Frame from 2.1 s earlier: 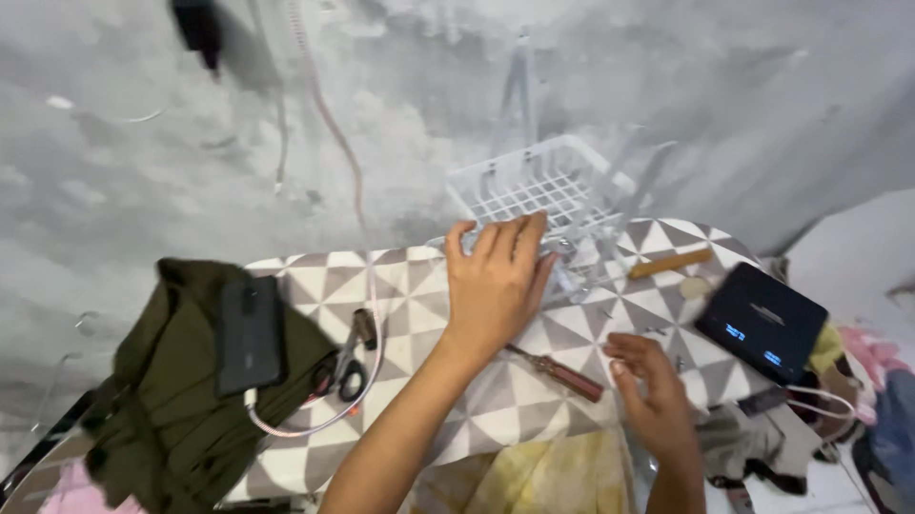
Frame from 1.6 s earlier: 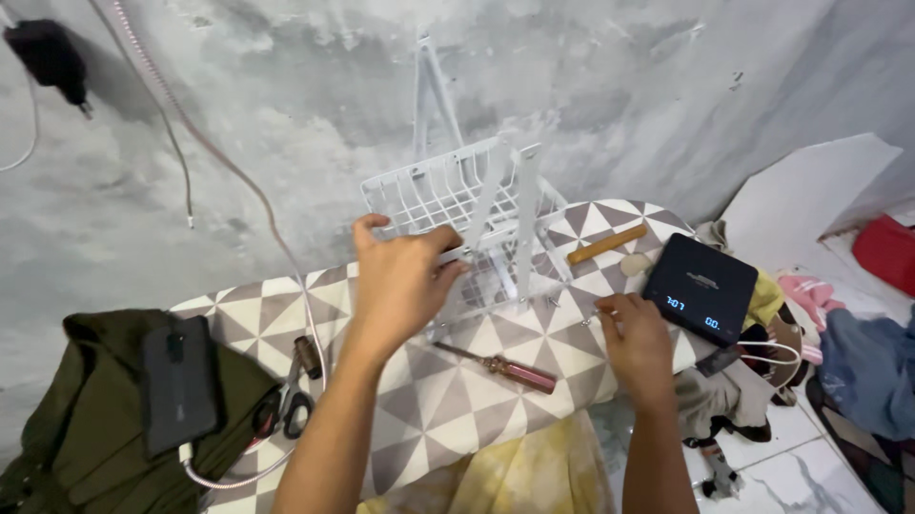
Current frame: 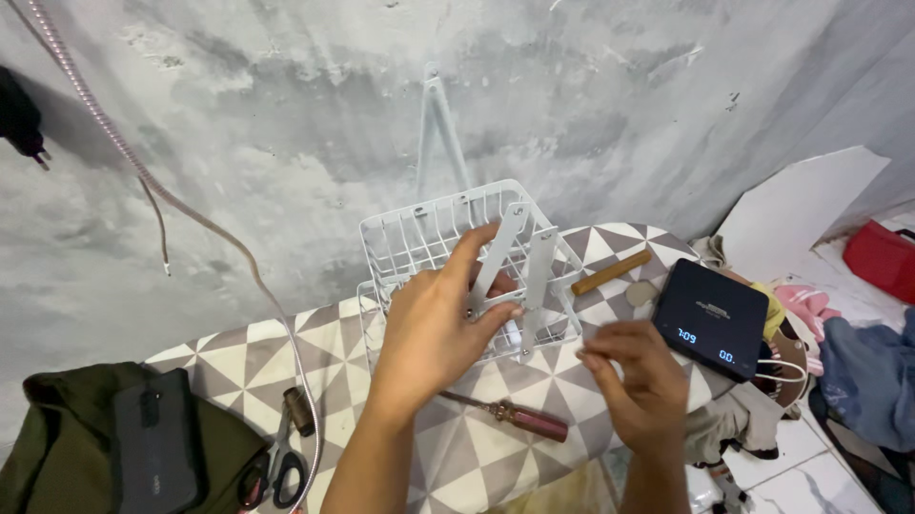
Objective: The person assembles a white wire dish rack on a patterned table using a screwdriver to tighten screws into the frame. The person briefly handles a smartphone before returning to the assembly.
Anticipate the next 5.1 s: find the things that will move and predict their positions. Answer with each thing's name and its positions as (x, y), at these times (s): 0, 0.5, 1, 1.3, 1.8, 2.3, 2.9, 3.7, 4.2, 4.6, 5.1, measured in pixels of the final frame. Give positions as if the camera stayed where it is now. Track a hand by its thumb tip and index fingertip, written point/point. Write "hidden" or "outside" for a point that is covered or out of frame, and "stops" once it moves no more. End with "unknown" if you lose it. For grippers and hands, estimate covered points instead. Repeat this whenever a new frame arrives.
small metal screw: (580, 353) (565, 332) (549, 309) (538, 294) (534, 303) (531, 305) (528, 309) (521, 305) (521, 300) stops
left hand: (514, 314)/(492, 232) (516, 286)/(498, 253) (522, 260)/(508, 256) (523, 256)/(510, 259) (527, 257)/(513, 262) (524, 259)/(518, 265) (523, 259)/(513, 258) (515, 260)/(509, 250) (523, 276)/(497, 249) (517, 307)/(487, 248) (517, 303)/(481, 263)
right hand: (587, 359)/(593, 345) (551, 295)/(551, 273) (544, 304)/(533, 276) (550, 301)/(548, 276) (542, 316)/(547, 302) (532, 317)/(537, 302) (533, 314)/(539, 302) (528, 312)/(536, 284) (528, 305)/(534, 288) (528, 301)/(536, 289) (630, 275)/(626, 258)

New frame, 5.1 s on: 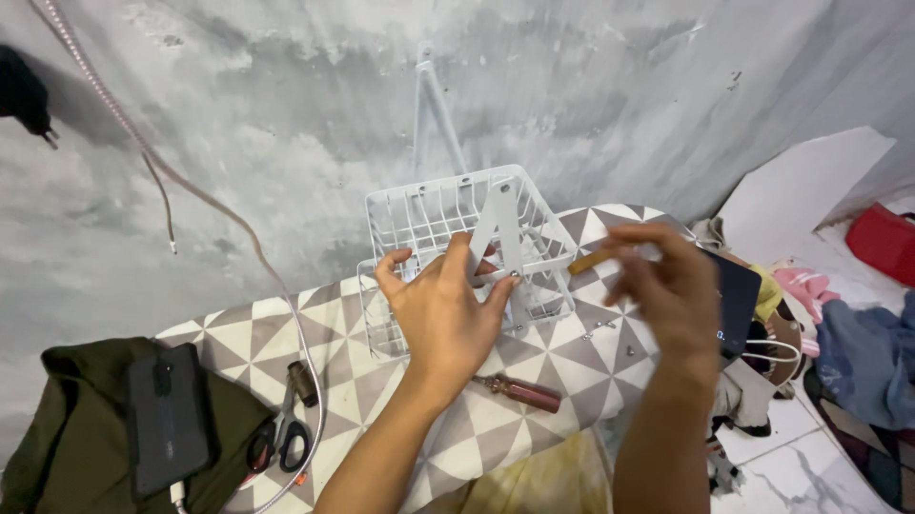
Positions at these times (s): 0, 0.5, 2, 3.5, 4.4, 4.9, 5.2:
white wire dish rack: (465, 251) (466, 235) (453, 225) stops
right hand: (619, 254)/(616, 237) (598, 341)/(598, 328) (510, 264)/(505, 256) (518, 264)/(509, 257) (516, 268)/(508, 263) stops

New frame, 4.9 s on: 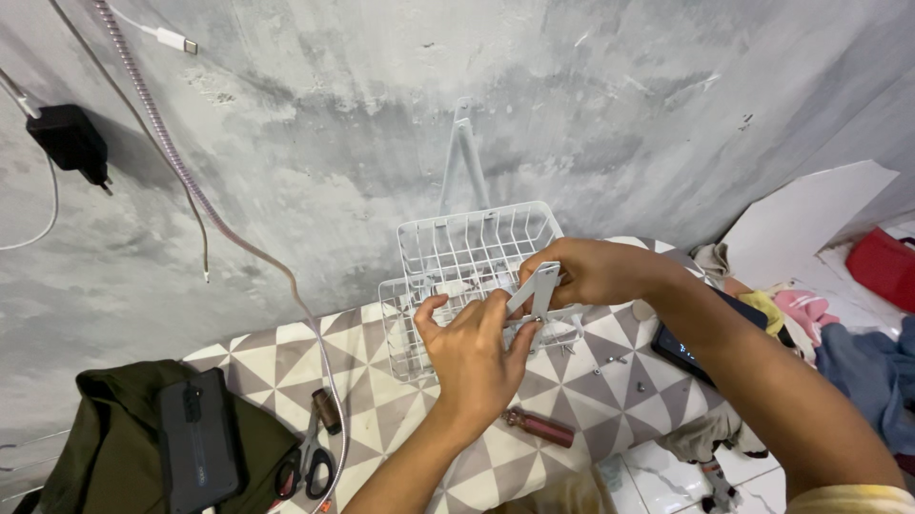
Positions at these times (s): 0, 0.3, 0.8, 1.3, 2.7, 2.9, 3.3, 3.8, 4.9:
red-handled screwdriver: (522, 420) (522, 420) (522, 420) (518, 424) (610, 389) (610, 390) (606, 392) (601, 395) (604, 388)
left hand: (533, 325)/(512, 299) (533, 324)/(513, 302) (529, 317)/(500, 282) (542, 317)/(520, 267) (524, 317)/(526, 268) (525, 316)/(528, 271) (527, 318)/(533, 275) (524, 320)/(528, 272) (524, 313)/(524, 266)
right hand: (539, 312)/(524, 304) (539, 307)/(523, 299) (552, 269)/(560, 272) (532, 448)/(526, 410) (628, 427)/(637, 392) (619, 433)/(640, 408) (622, 443)/(640, 416) (614, 444)/(639, 434) (607, 436)/(643, 411)

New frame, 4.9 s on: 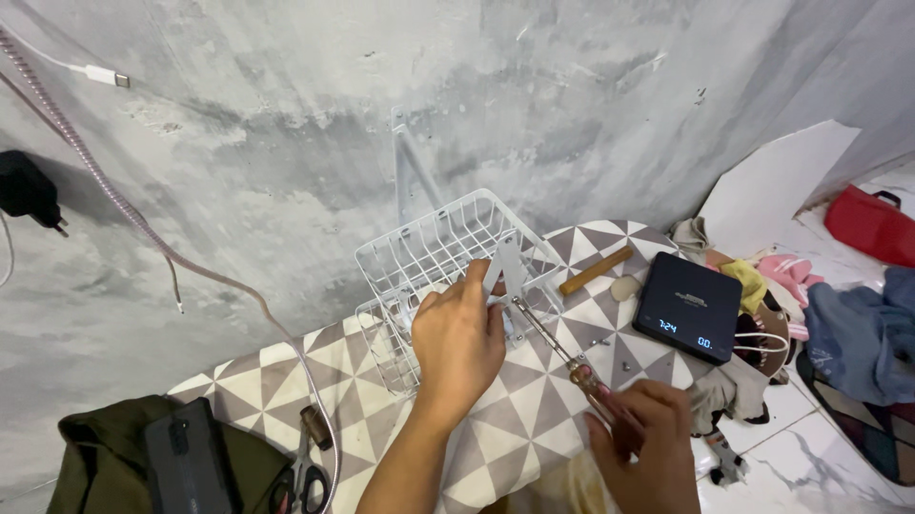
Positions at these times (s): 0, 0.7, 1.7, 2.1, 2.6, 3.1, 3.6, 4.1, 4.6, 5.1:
right hand: (591, 418)/(623, 389) (604, 421)/(623, 398) (608, 402)/(628, 376) (613, 424)/(622, 392) (603, 422)/(628, 403) (613, 417)/(635, 393) (623, 413)/(635, 381) stops

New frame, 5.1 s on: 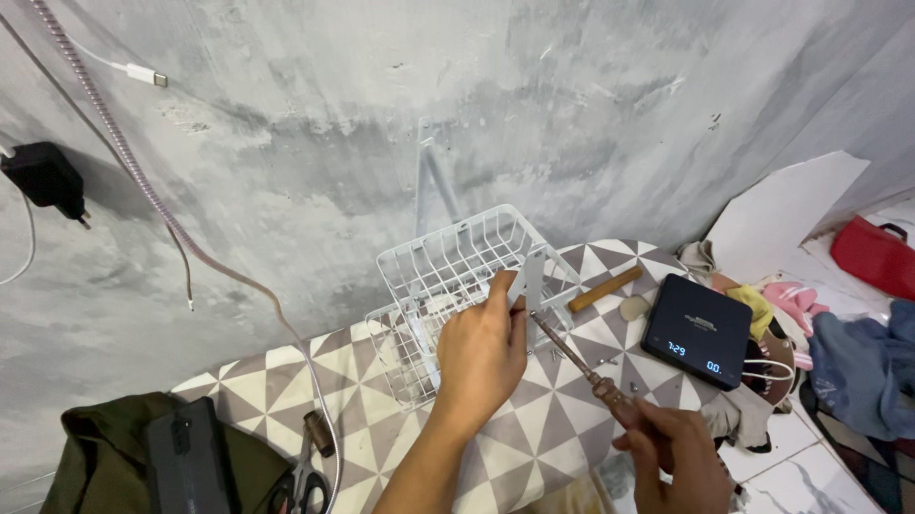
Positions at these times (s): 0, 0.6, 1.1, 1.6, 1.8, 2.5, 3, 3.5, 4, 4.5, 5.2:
red-handled screwdriver: (599, 384) (601, 384) (600, 385) (594, 393) (594, 399) (612, 435) (620, 430) (616, 426) (611, 428) (585, 445) (502, 434)
left hand: (521, 315)/(511, 272) (521, 313)/(510, 267) (524, 312)/(516, 275) (522, 312)/(516, 284) (524, 312)/(512, 274) (527, 322)/(517, 313) (525, 318)/(514, 315) (525, 320)/(515, 316) (529, 320)/(521, 310) (532, 320)/(515, 309) (341, 247)/(352, 252)
right hand: (638, 429)/(644, 407) (634, 433)/(641, 406) (625, 437)/(640, 414) (629, 425)/(630, 399) (616, 435)/(630, 408) (607, 436)/(610, 399) (620, 422)/(610, 395) (639, 409)/(618, 387) (629, 415)/(605, 402) (587, 434)/(578, 404) (516, 386)/(529, 350)

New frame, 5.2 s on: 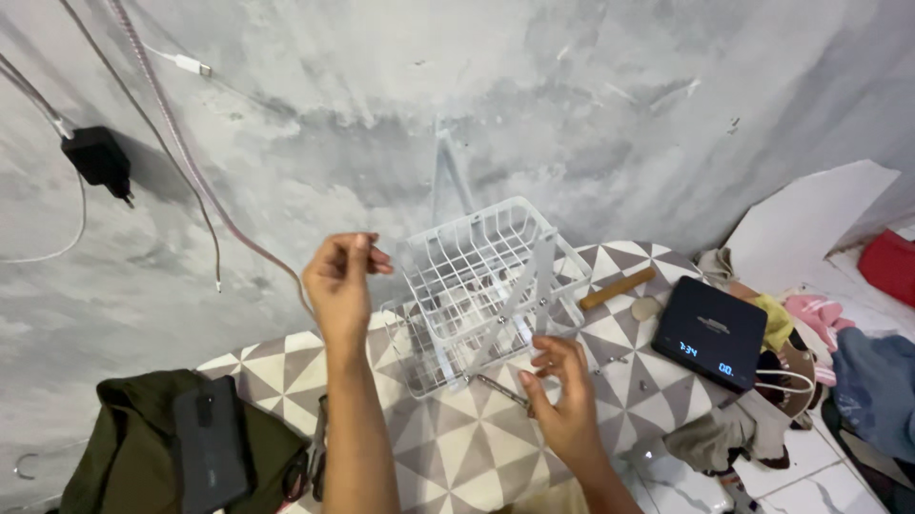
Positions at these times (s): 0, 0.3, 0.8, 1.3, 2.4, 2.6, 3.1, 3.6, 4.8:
white wire dish rack: (489, 286) (479, 286) (491, 288) (528, 254) (456, 259) (457, 263) (448, 255) (457, 253) (464, 258)
left hand: (362, 233)/(372, 238) (382, 237)/(377, 225) (365, 237)/(366, 225) (389, 255)/(381, 223) (474, 317)/(449, 289) (479, 309)/(454, 288) (437, 316)/(429, 284) (428, 283)/(430, 289) (459, 302)/(450, 291)
right hand: (524, 374)/(537, 339) (506, 345)/(499, 330) (537, 335)/(526, 330) (612, 269)/(593, 276) (484, 196)/(481, 216) (479, 195)/(472, 214) (552, 187)/(544, 179) (488, 323)/(499, 305) (502, 309)/(499, 315)

